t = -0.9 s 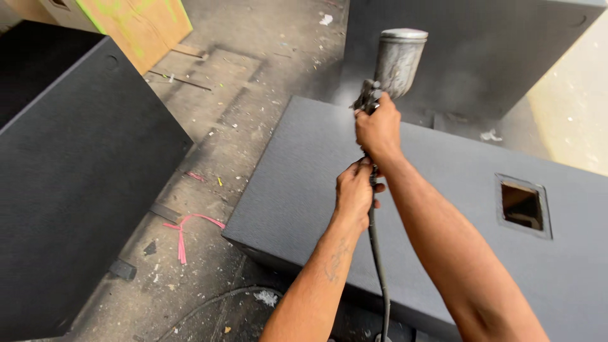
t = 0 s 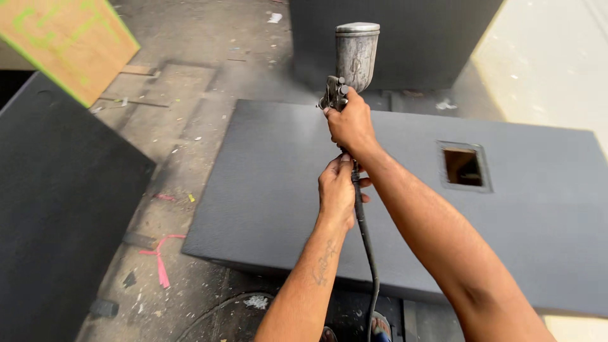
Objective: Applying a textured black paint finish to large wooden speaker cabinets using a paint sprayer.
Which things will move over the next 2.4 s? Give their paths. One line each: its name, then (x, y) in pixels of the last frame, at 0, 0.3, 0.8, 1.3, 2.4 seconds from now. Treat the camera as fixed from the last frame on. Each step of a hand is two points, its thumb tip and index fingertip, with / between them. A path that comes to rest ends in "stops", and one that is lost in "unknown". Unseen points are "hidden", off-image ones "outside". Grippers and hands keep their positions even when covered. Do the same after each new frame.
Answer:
metal paint spray gun with cup: (351, 71) (469, 78) outside outside (412, 96)
black air hose: (366, 237) (459, 254) (584, 290) outside (423, 270)
left hand: (347, 157)/(355, 157) (451, 166)/(456, 170) outside/(607, 206) outside (405, 187)/(412, 189)
right hand: (321, 111)/(330, 100) (435, 117)/(440, 108) outside outside (383, 137)/(389, 131)

